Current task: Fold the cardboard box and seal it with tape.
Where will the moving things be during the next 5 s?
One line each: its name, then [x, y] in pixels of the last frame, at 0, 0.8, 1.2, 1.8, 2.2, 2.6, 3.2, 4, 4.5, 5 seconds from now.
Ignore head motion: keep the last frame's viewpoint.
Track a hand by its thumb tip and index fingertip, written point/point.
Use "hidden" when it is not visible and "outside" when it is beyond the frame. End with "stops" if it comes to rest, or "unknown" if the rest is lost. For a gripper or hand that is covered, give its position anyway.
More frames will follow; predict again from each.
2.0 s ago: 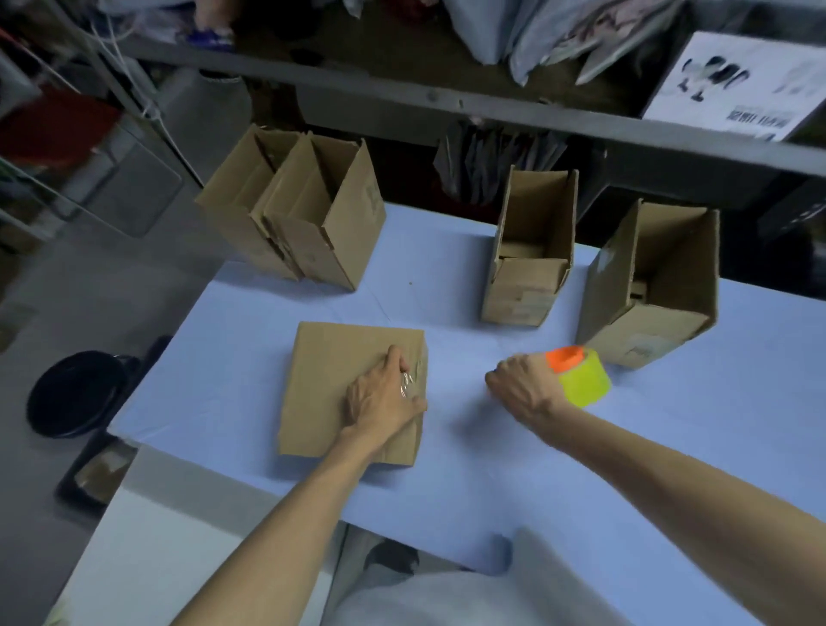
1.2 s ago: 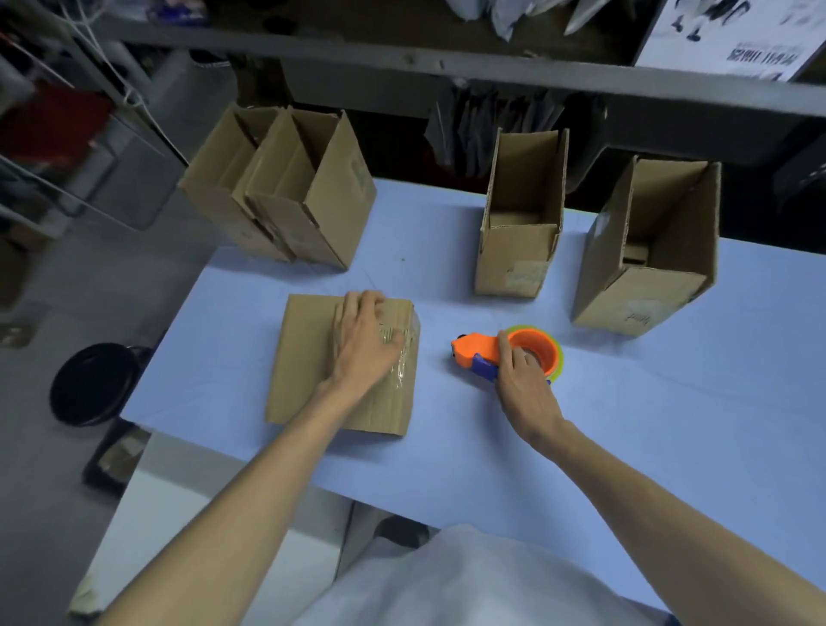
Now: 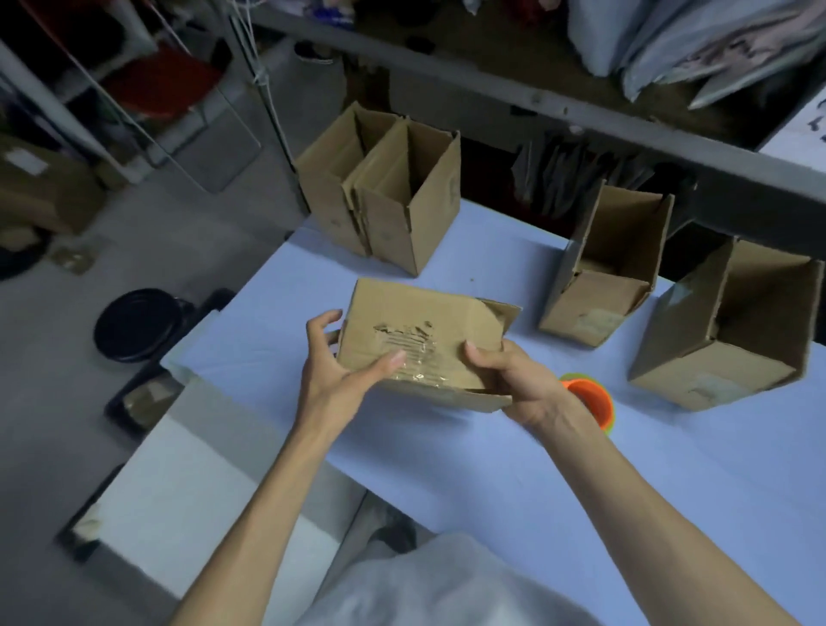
brown cardboard box: [423, 346] [435, 374] [437, 370] [436, 368] [440, 349] stops
left hand: [405, 355]/[351, 313] [410, 365]/[374, 352] [415, 349]/[377, 340] [433, 384]/[377, 324] [433, 327]/[427, 319] [422, 324]/[415, 324] [437, 336]/[435, 295] [427, 312]/[430, 307] [419, 326]/[413, 295] [413, 326]/[407, 291]
right hand: [452, 345]/[440, 339] [454, 348]/[486, 340] [444, 349]/[487, 332] [453, 372]/[514, 303] [448, 325]/[441, 320] [453, 333]/[443, 324] [430, 335]/[449, 295] [446, 313]/[445, 320] [457, 322]/[453, 312] [486, 333]/[451, 294]

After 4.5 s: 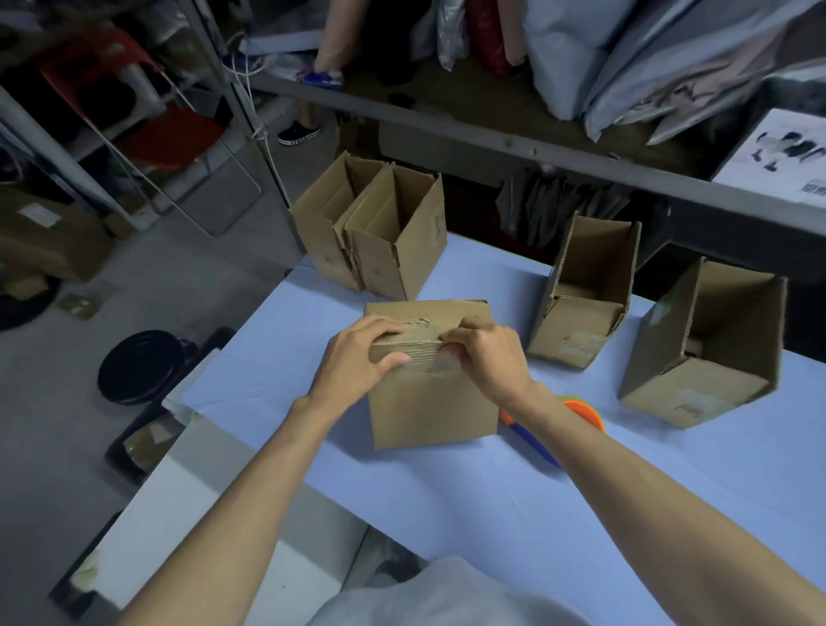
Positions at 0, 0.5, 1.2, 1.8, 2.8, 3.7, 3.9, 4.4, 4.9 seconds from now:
brown cardboard box: [431, 373] [429, 370] [435, 378] [432, 375] [409, 427] [415, 413] stops
left hand: [410, 354]/[403, 325] [404, 354]/[398, 321] [413, 316]/[411, 300] [399, 338]/[402, 339] [452, 376]/[462, 370] [477, 392]/[485, 394] [479, 392]/[489, 357] [483, 401]/[491, 364] [482, 385]/[491, 340]
right hand: [446, 349]/[442, 339] [474, 359]/[439, 323] [480, 313]/[467, 312] [451, 351]/[436, 314] [492, 433]/[479, 462] [472, 434]/[479, 445] [474, 435]/[478, 447] [520, 432]/[529, 429] [555, 447]/[569, 439]

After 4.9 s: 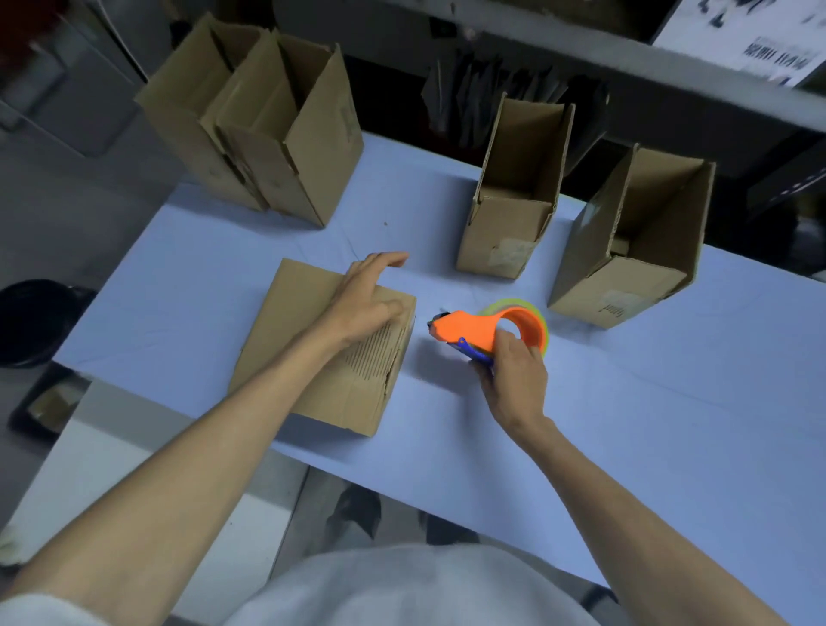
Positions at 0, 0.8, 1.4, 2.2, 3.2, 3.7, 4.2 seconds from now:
orange and blue tape dispenser: [492, 334] [476, 344] [465, 361] [476, 364] [462, 356] [442, 351] [446, 308]
left hand: [400, 305]/[410, 254] [440, 329]/[442, 331] [414, 322]/[406, 332] [382, 318]/[364, 319] [388, 341]/[388, 316] [400, 353]/[395, 333] [390, 337]/[395, 314]
right hand: [484, 362]/[497, 352] [481, 387]/[498, 326] [451, 392]/[480, 350] [467, 366]/[488, 355] [446, 350]/[480, 347] [431, 343]/[459, 326] [428, 295]/[457, 282]

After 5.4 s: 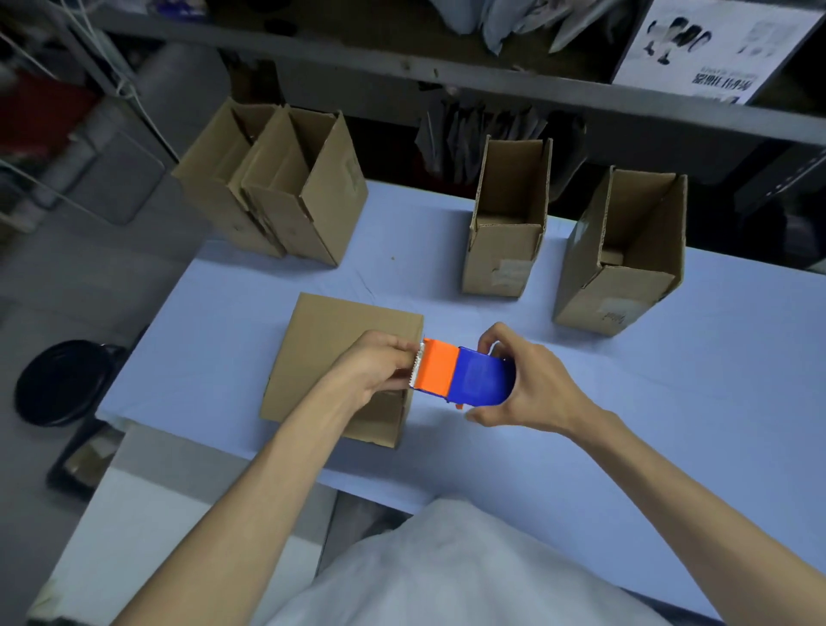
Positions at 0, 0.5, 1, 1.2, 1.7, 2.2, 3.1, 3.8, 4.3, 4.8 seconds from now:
orange and blue tape dispenser: [463, 374] [473, 378] [501, 393] [496, 390] [479, 394] [476, 397] [476, 392] [467, 392] [467, 374] [546, 366]
left hand: [412, 360]/[425, 355] [414, 367]/[418, 359] [384, 360]/[385, 356] [400, 366]/[390, 358] [400, 375]/[386, 366] [395, 379]/[380, 366] [409, 374]/[423, 345] [419, 385]/[419, 341] [423, 377]/[422, 349] [407, 379]/[412, 349]
right hand: [467, 416]/[486, 358] [471, 407]/[486, 364] [500, 425]/[510, 379] [484, 420]/[506, 374] [478, 418]/[474, 370] [467, 419]/[471, 374] [468, 413]/[473, 372] [463, 410]/[476, 378] [458, 390]/[479, 367] [499, 351]/[494, 348]

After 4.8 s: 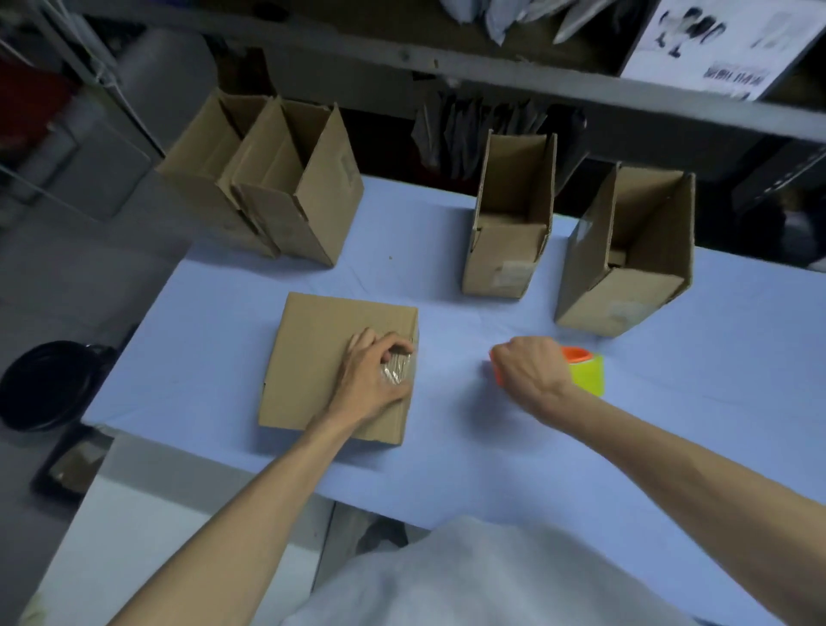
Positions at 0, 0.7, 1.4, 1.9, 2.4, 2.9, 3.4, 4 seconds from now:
brown cardboard box: [339, 367] [345, 360] [344, 350] [363, 360] [366, 371] [365, 368] [366, 355] [371, 349]
orange and blue tape dispenser: [558, 369] [505, 358] [498, 369] stops
left hand: [411, 380]/[416, 349] [419, 355]/[396, 329] [410, 307]/[391, 279] [319, 333]/[279, 325] [351, 361]/[296, 327] [353, 345]/[297, 328] [346, 312]/[337, 313] [352, 341]/[350, 312]
right hand: [505, 351]/[500, 348] [524, 405]/[502, 339] [409, 375]/[382, 415] [394, 343]/[410, 329] [361, 357]/[401, 327] [359, 344]/[430, 290] [357, 339]/[358, 328] [391, 337]/[383, 309]

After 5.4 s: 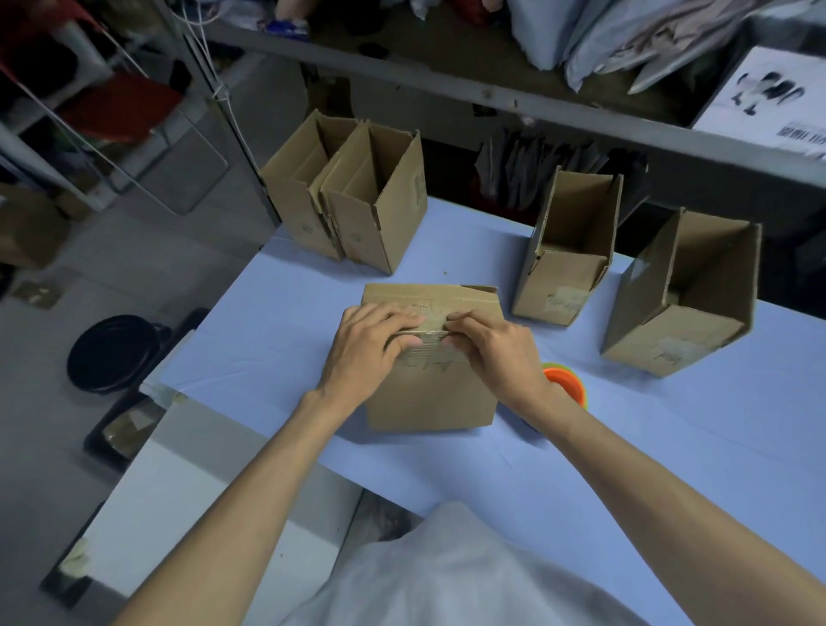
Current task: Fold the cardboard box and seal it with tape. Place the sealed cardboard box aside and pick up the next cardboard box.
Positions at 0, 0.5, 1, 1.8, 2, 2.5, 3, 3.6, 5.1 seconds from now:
brown cardboard box: [431, 356] [430, 358] [433, 357] [468, 313] [468, 278] [475, 215] [473, 209] [482, 207] [482, 207]
brown cardboard box: [374, 195] [374, 195] [374, 195] [374, 195] [374, 195] [374, 195] [374, 195] [382, 196] [363, 378]
left hand: [421, 335]/[420, 320] [417, 336]/[422, 322] [423, 326]/[422, 319] [437, 254]/[417, 244] [451, 288]/[429, 261] [445, 204]/[449, 175] [454, 174]/[446, 153] [359, 205]/[377, 204] [430, 330]/[440, 319]
right hand: [448, 330]/[448, 326] [443, 333]/[452, 329] [461, 326]/[452, 328] [515, 327]/[525, 271] [511, 295]/[530, 230] [499, 229]/[528, 173] [491, 213]/[524, 163] [430, 232]/[427, 188] [415, 343]/[416, 338]

